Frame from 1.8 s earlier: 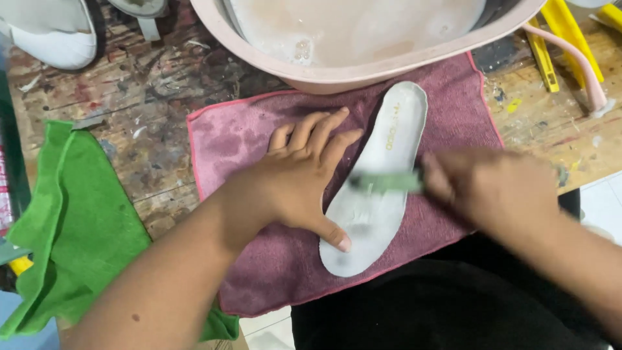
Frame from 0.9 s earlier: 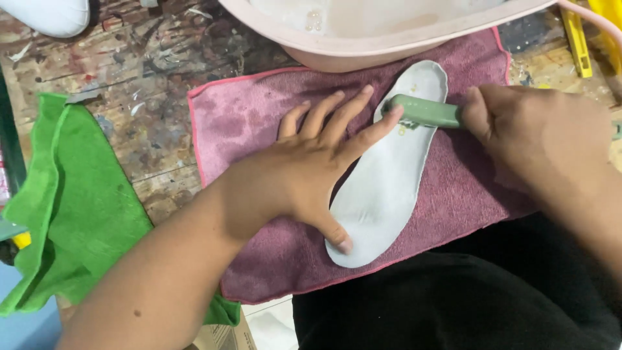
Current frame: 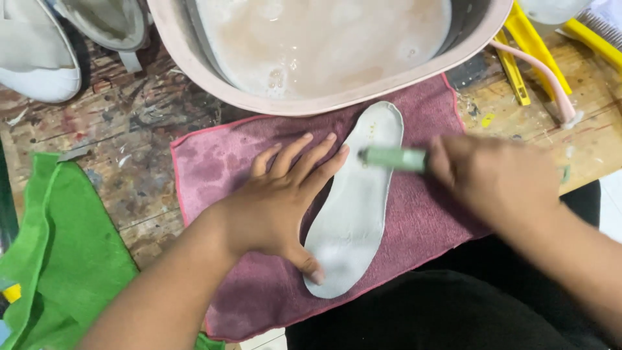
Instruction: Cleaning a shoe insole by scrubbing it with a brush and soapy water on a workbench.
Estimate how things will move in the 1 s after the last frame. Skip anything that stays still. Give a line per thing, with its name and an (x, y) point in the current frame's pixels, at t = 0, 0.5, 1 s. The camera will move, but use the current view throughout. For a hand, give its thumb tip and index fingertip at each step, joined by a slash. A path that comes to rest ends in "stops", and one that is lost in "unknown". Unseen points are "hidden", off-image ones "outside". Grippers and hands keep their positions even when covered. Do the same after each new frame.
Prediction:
green scrubbing brush: (424, 160) (384, 218) (412, 172)
right hand: (429, 151)/(450, 165) (391, 183)/(421, 189) (416, 160)/(431, 164)

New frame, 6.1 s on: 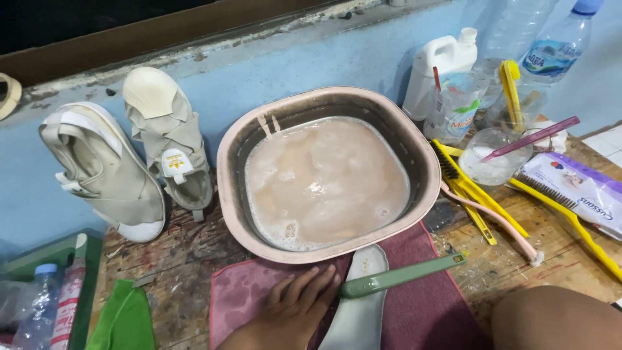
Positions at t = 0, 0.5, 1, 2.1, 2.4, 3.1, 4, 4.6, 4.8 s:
green scrubbing brush: (400, 276) (400, 276) (400, 276) (406, 285) (411, 267) outside outside (382, 288) (391, 268)
white shoe insole: (360, 311) (360, 311) (354, 332) (357, 333) (357, 337) (354, 331) (357, 330) (366, 281) (372, 270)
left hand: (329, 339)/(337, 281) outside/(340, 281) outside/(336, 292) outside/(344, 295) outside/(347, 291) outside/(339, 275) outside/(339, 280) (335, 307)/(351, 278) (338, 287)/(352, 272)

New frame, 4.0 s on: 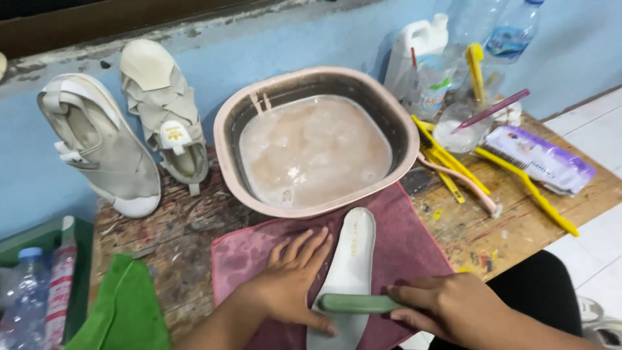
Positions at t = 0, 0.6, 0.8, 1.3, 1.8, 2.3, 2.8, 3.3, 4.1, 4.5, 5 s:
green scrubbing brush: (383, 304) (369, 240) (377, 222) (387, 235) (399, 243) (385, 226) (390, 226) (396, 231) (359, 172) (398, 203) (383, 256)
white shoe insole: (348, 279) (354, 240) (359, 230) (356, 245) (352, 251) (348, 246) (360, 244) (342, 265) (345, 269) (346, 267) (349, 274)
left hand: (335, 337)/(331, 240) (326, 266)/(340, 241) (329, 248)/(341, 234) (328, 274)/(342, 240) (320, 274)/(326, 262) (331, 258)/(344, 248) (320, 252)/(332, 252) (333, 256)/(331, 241) (338, 321)/(345, 240) (346, 310)/(344, 236) (351, 317)/(338, 227)
right hand: (393, 321)/(386, 300) (373, 252)/(357, 230) (382, 231)/(352, 208) (382, 226)/(383, 230) (385, 247)/(386, 250) (383, 223)/(368, 215) (383, 228)/(378, 224) (406, 235)/(384, 214) (380, 171)/(379, 167) (418, 219)/(409, 199) (388, 241)/(416, 249)

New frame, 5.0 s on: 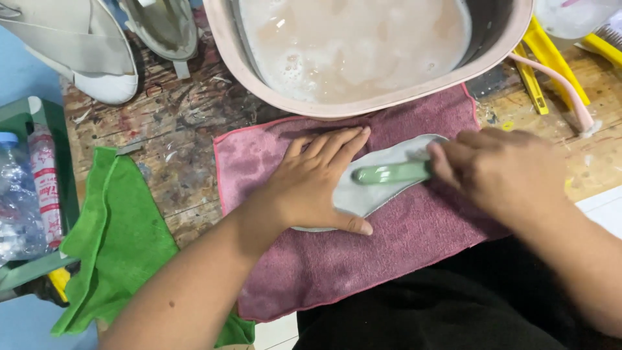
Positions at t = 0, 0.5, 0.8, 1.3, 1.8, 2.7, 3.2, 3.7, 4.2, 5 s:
green scrubbing brush: (420, 170) (430, 190) (409, 200) (460, 173) (473, 162) (427, 181) (396, 208) (442, 177) (402, 153) (410, 160)
white shoe insole: (374, 188) (375, 177) (378, 176) (376, 179) (373, 180) (371, 187) (374, 178) (373, 185) (387, 155) (387, 196)
left hand: (373, 235)/(367, 129) (371, 237)/(363, 127) (371, 236)/(363, 125) (370, 237)/(363, 126) (370, 238)/(363, 124) (368, 238)/(361, 123) (367, 238)/(361, 122) (363, 236)/(354, 122) (346, 138)/(368, 121) (386, 241)/(384, 121)
right hand: (431, 152)/(464, 165) (437, 169)/(462, 175) (425, 173)/(452, 183) (464, 157)/(492, 174) (484, 146)/(501, 171) (445, 164)/(474, 184) (414, 186)/(442, 201) (447, 154)/(472, 172) (402, 140)/(402, 130) (415, 170)/(409, 142)

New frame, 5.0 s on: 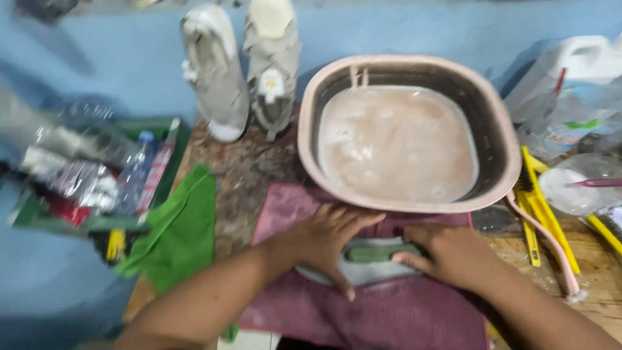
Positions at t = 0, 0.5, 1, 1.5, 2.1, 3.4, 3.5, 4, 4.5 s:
green scrubbing brush: (397, 252) (399, 246) (406, 236) (415, 240) (402, 244) (371, 254) (364, 254) (364, 260) (342, 290)
white shoe insole: (364, 267) (368, 270) (368, 270) (368, 270) (368, 270) (352, 266) (350, 269) (362, 261) (362, 260)
green cloth: (180, 233) (180, 233) (184, 239) (219, 272) (253, 239) (212, 234) stops
left hand: (352, 299)/(381, 216) (246, 256)/(216, 222) (132, 256)/(127, 260) (239, 235)/(222, 231) (281, 208)/(267, 219) (304, 298)/(330, 223) (310, 301)/(333, 223) (316, 299)/(327, 216) (315, 301)/(321, 209)
right hand: (396, 260)/(401, 239) (402, 249)/(419, 241) (411, 240)/(428, 231) (416, 243)/(429, 233) (410, 247)/(424, 236) (398, 270)/(367, 243) (400, 278)/(358, 247) (396, 291)/(355, 256) (379, 316)/(336, 278)

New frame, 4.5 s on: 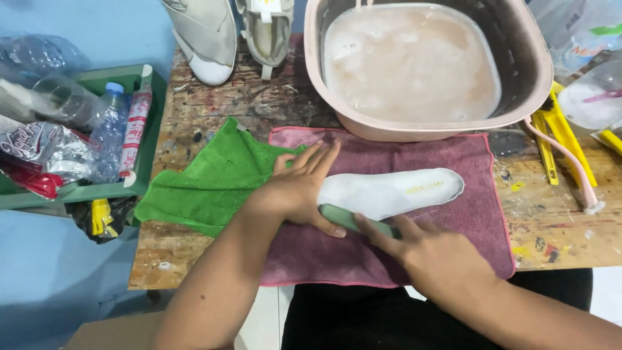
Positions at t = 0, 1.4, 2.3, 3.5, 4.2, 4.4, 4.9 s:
green scrubbing brush: (369, 226) (397, 195) (354, 198) (352, 197) (366, 191) (344, 207) (369, 208)
white shoe insole: (389, 192) (382, 195) (380, 189) (379, 186) (380, 182) (380, 186) (379, 189)
left hand: (342, 238)/(337, 143) (325, 232)/(326, 132) (323, 231)/(326, 131) (308, 218)/(314, 126) (305, 217)/(310, 124) stops
right hand: (410, 247)/(362, 214) (437, 219)/(393, 188) (386, 222)/(355, 185) (388, 220)/(353, 186) (400, 212)/(359, 185) (379, 221)/(340, 193) (406, 227)/(361, 196)

